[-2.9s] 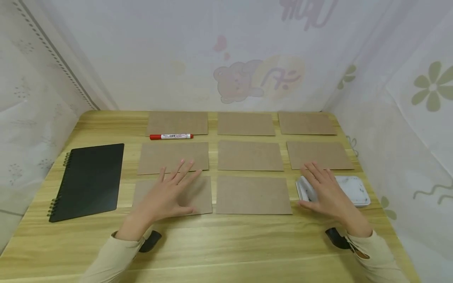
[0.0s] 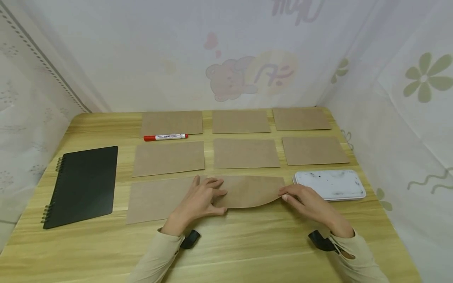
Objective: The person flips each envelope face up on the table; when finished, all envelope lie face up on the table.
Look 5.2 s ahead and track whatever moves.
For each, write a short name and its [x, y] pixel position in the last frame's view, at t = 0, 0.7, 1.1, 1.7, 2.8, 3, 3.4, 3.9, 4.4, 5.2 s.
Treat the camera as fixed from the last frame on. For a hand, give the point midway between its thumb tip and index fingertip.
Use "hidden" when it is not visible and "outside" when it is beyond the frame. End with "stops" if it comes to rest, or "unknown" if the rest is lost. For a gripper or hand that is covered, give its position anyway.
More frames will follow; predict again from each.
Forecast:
brown paper envelope: [249, 192] [249, 193] [250, 193] [252, 188] [252, 182] [252, 182] [254, 180] [253, 185] [254, 193] [252, 194]
left hand: [222, 203] [229, 206] [232, 207] [227, 200] [216, 188] [216, 188] [216, 183] [220, 186] [224, 195] [227, 198]
right hand: [277, 198] [277, 198] [277, 197] [284, 187] [279, 177] [281, 178] [285, 177] [281, 179] [268, 188] [269, 192]

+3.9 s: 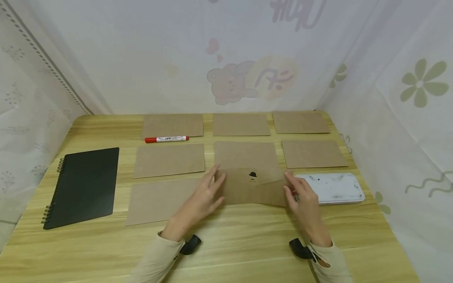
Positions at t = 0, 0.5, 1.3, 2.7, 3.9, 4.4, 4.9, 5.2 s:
left hand: [220, 187] [224, 197] [227, 199] [212, 176] [214, 164] [215, 164] [216, 154] [211, 156]
right hand: [281, 181] [268, 190] [269, 194] [282, 181] [269, 170] [266, 166] stops

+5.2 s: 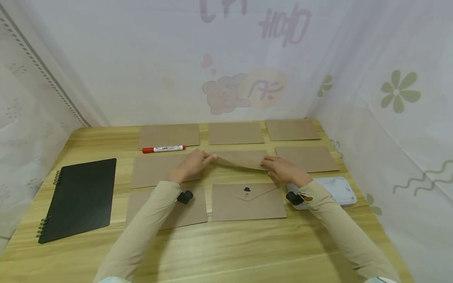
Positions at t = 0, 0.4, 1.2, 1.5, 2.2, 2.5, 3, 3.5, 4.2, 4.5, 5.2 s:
left hand: [208, 163] [203, 159] [201, 156] [204, 153] [204, 145] [211, 154] [214, 163] [215, 164] [214, 165] [214, 165] [147, 196]
right hand: [261, 169] [264, 160] [259, 148] [258, 148] [260, 146] [260, 148] [259, 155] [257, 157] [256, 159] [257, 159] [246, 172]

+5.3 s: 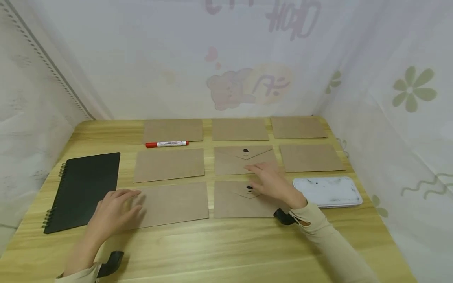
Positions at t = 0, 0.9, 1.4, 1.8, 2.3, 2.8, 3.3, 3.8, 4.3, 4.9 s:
brown paper envelope: [169, 204] [169, 204] [169, 204] [169, 201] [169, 197] [166, 196] [164, 195] [163, 192] [159, 194] [167, 198]
left hand: [135, 202] [135, 217] [138, 216] [139, 217] [135, 213] [131, 206] [129, 206] [124, 207] [105, 213] [136, 200]
right hand: [242, 176] [196, 209] [197, 209] [195, 205] [193, 190] [193, 186] [184, 184] [185, 181] [187, 180] [190, 190]

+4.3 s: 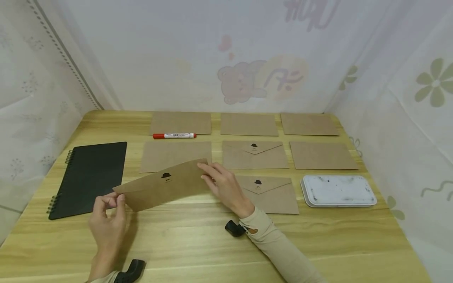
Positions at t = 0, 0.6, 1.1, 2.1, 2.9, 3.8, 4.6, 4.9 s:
brown paper envelope: [166, 186] [174, 190] [174, 195] stops
left hand: [110, 201] [142, 191] [145, 194] [146, 195] [146, 197] [139, 168] [145, 163] [146, 165]
right hand: [194, 172] [198, 183] [197, 193] [200, 192] [198, 196] [208, 173] [206, 165] [204, 165]

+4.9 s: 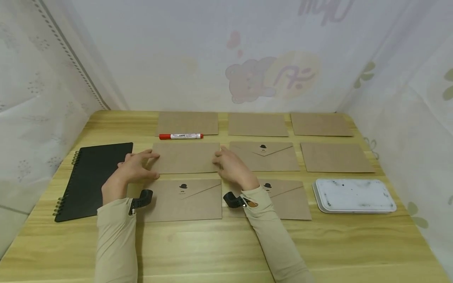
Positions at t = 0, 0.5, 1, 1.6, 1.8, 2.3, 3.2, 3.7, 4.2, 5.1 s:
brown paper envelope: [185, 158] [185, 157] [186, 154] [182, 155] [181, 153] [182, 148] [184, 151] [182, 150] [183, 153] [183, 156]
left hand: [152, 167] [153, 166] [155, 161] [146, 152] [145, 151] [147, 148] [146, 144] [146, 147] [148, 152] [151, 158]
right hand: [211, 167] [209, 161] [213, 152] [208, 151] [206, 153] [209, 146] [212, 143] [207, 149] [206, 154] [204, 160]

